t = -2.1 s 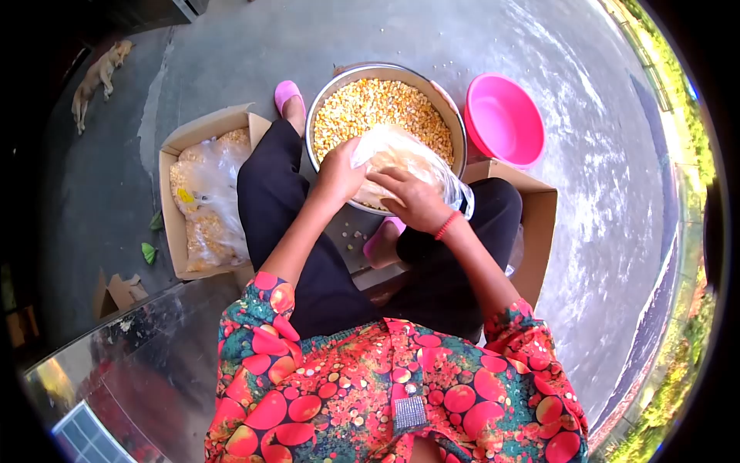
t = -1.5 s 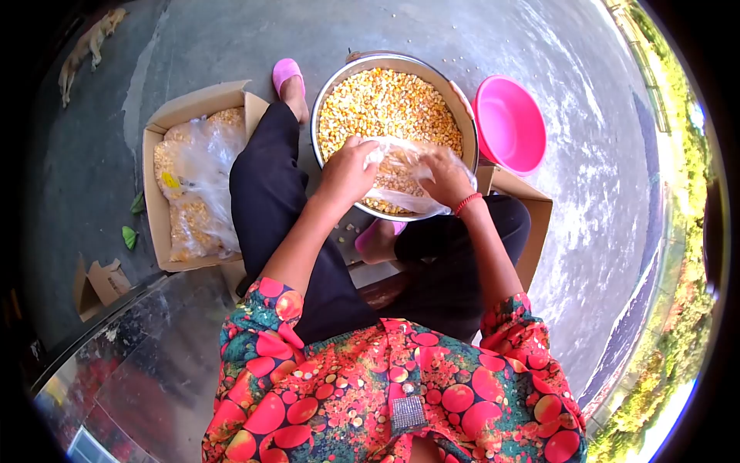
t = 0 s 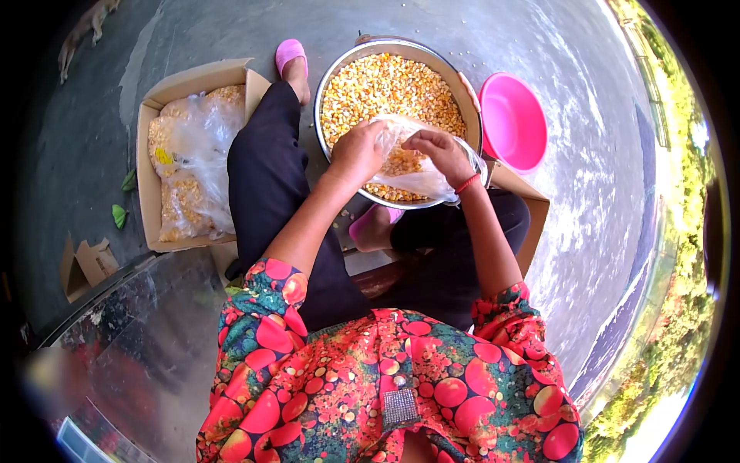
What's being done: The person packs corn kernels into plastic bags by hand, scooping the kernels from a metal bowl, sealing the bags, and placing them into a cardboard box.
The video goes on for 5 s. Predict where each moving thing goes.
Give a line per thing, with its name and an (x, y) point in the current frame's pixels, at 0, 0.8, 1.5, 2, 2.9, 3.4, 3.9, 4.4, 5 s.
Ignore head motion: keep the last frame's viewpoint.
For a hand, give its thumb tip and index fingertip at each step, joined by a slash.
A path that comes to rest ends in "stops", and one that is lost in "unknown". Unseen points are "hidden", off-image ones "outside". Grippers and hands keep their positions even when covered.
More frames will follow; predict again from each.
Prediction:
clear plastic bag: (410, 160) (433, 171) (418, 169) (414, 163) (434, 167) (415, 166) (410, 152) (433, 171) (448, 167)
left hand: (375, 145)/(382, 126) (388, 174)/(393, 162) (385, 167)/(392, 157) (383, 146)/(391, 129) (396, 199)/(401, 181) (388, 150)/(397, 136) (366, 135)/(375, 107) (404, 177)/(404, 153) (409, 189)/(408, 182)
right hand: (415, 144)/(408, 145) (362, 90)/(365, 75) (393, 79)/(388, 83) (427, 136)/(419, 142) (333, 123)/(340, 115) (436, 93)/(420, 95) (432, 167)/(433, 141) (425, 162)/(421, 155) (336, 142)/(328, 122)

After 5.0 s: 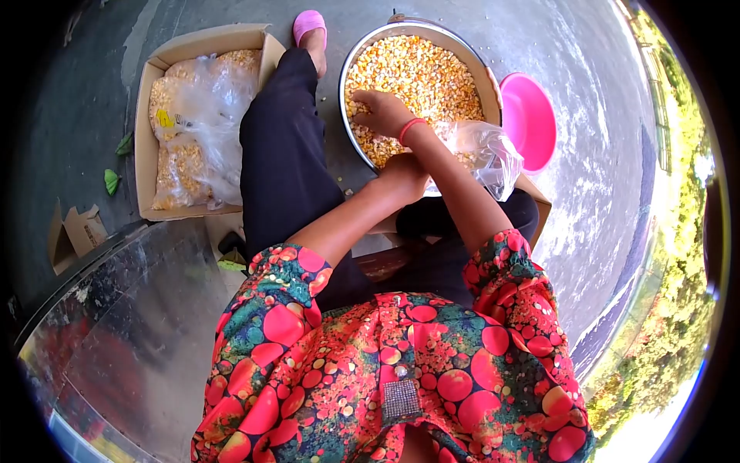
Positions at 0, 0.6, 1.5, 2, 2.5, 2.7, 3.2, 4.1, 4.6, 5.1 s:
clear plastic bag: (468, 157) (454, 151) (470, 153) (458, 157) (456, 142) (454, 142) (458, 164) (453, 163) (455, 146) (456, 153)
left hand: (427, 174)/(426, 168) (413, 144)/(423, 124) (427, 169)/(425, 164) (419, 166)/(427, 153) (418, 133)/(420, 102) (422, 126)/(421, 91) (432, 173)/(441, 156) (422, 158)/(431, 137) (420, 138)/(423, 102) (422, 143)/(429, 113)
right hand: (356, 117)/(351, 95) (455, 105)/(448, 113) (366, 119)/(365, 98) (405, 85)/(394, 90) (460, 148)/(453, 138) (455, 177)/(451, 156) (411, 106)/(401, 103) (437, 88)/(427, 97) (469, 152)/(465, 136) (467, 174)/(476, 140)

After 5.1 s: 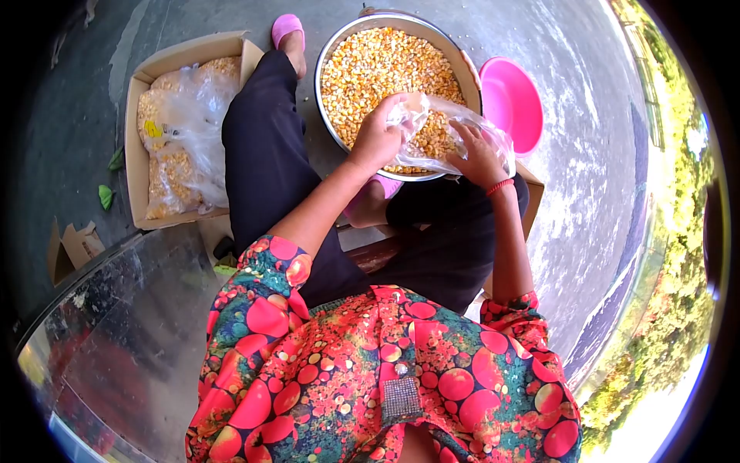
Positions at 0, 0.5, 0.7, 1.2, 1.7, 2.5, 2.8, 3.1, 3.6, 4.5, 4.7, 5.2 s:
left hand: (400, 128)/(405, 98) (410, 111)/(411, 90) (397, 106)/(408, 82) (415, 151)/(420, 148) (414, 162)/(415, 159) (395, 118)/(394, 94) (400, 126)/(397, 97) (404, 135)/(396, 97) (389, 128)/(388, 87) (394, 129)/(399, 77) (405, 137)/(395, 93) (411, 148)/(407, 136)
right hand: (450, 156)/(456, 121) (462, 146)/(475, 112) (457, 151)/(458, 128) (368, 54)/(366, 43) (343, 70)/(344, 78) (438, 126)/(429, 121) (443, 142)/(441, 118) (441, 150)/(440, 123) (466, 123)/(464, 121) (460, 135)/(458, 126) (444, 135)/(442, 129) (339, 99)/(331, 75)

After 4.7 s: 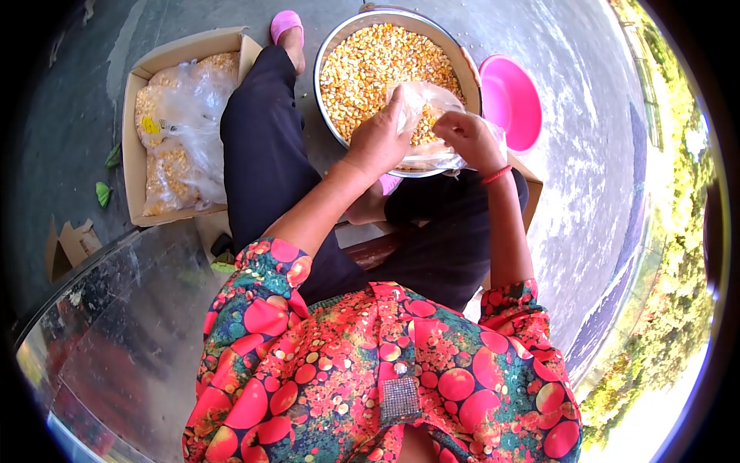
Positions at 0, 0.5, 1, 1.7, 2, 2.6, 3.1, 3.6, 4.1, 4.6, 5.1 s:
clear plastic bag: (430, 127) (444, 133) (437, 138) (429, 121) (432, 136) (442, 128) (427, 137) (427, 119) (422, 134) (438, 130) (426, 129)
left hand: (405, 133)/(395, 88) (411, 144)/(406, 132) (398, 153)/(407, 124) (394, 122)/(390, 80) (414, 145)/(411, 114) (420, 149)/(413, 138) (402, 142)/(406, 118) (391, 116)/(393, 84) (417, 142)/(416, 132) (417, 148)/(411, 141) (403, 127)/(406, 118)
right hand: (444, 131)/(442, 125) (338, 94)/(331, 70) (355, 65)/(345, 71) (434, 118)/(425, 113) (401, 82)/(391, 88) (332, 95)/(336, 94) (383, 60)/(375, 70) (428, 110)/(420, 110) (371, 62)/(368, 55) (338, 84)/(341, 84) (404, 51)/(395, 64)

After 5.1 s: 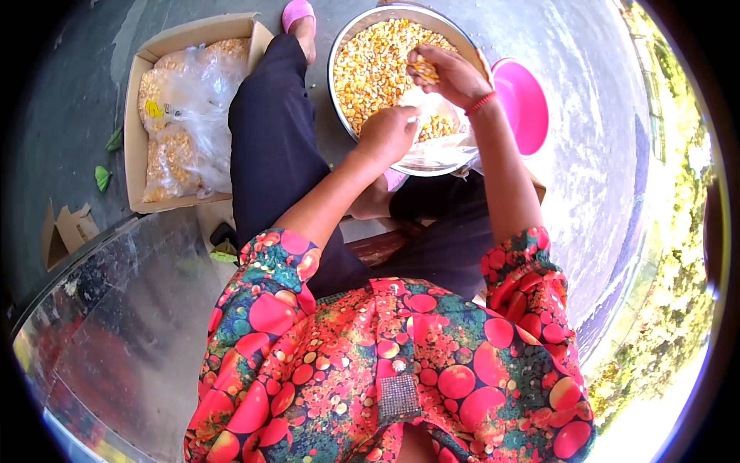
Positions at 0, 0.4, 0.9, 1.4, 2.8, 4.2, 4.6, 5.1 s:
clear plastic bag: (438, 128) (436, 117) (435, 131) (453, 129) (440, 135) (430, 114) (437, 127) (451, 128)
left hand: (414, 125)/(418, 116) (397, 102)/(411, 77) (422, 133)/(422, 128) (420, 139)/(415, 135) (417, 149)/(430, 145) (395, 99)/(408, 79) (420, 127)/(423, 122) (421, 141)/(416, 134)
right hand: (422, 48)/(412, 61) (440, 107)/(430, 107) (395, 69)/(387, 68) (348, 85)/(352, 75) (375, 80)/(366, 65) (433, 105)/(418, 101) (416, 62)/(403, 66) (342, 92)/(341, 77)

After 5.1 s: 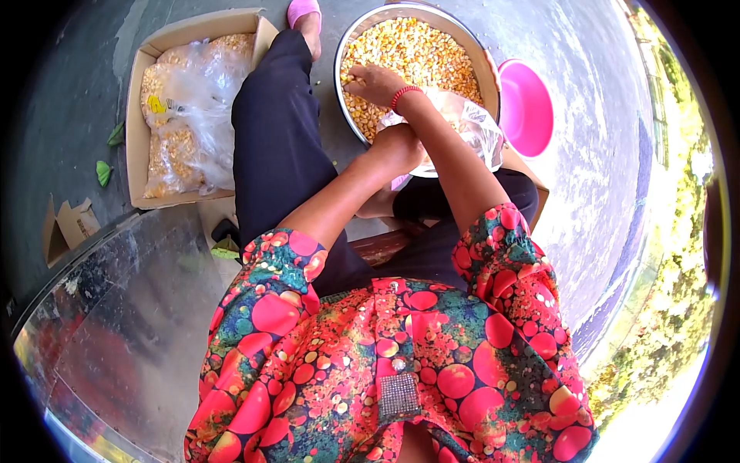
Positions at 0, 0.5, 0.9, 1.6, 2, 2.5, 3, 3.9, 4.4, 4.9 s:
clear plastic bag: (456, 130) (437, 135) (433, 120) (437, 132) (451, 128) (433, 131) (429, 122) (449, 125) (435, 130) (431, 115)
left hand: (426, 142)/(420, 135) (423, 130)/(421, 128) (406, 95)/(408, 83) (423, 146)/(428, 144) (425, 151)/(420, 148) (414, 116)/(416, 113) (398, 90)/(400, 84) (419, 143)/(428, 133) (411, 122)/(417, 116) (395, 94)/(406, 84)
right hand: (347, 91)/(346, 75) (402, 53)/(390, 57) (457, 77)/(444, 82) (379, 64)/(379, 49) (349, 81)/(355, 78) (426, 52)/(415, 59) (434, 102)/(421, 105) (349, 71)/(359, 58) (423, 47)/(411, 57) (447, 95)/(441, 90)

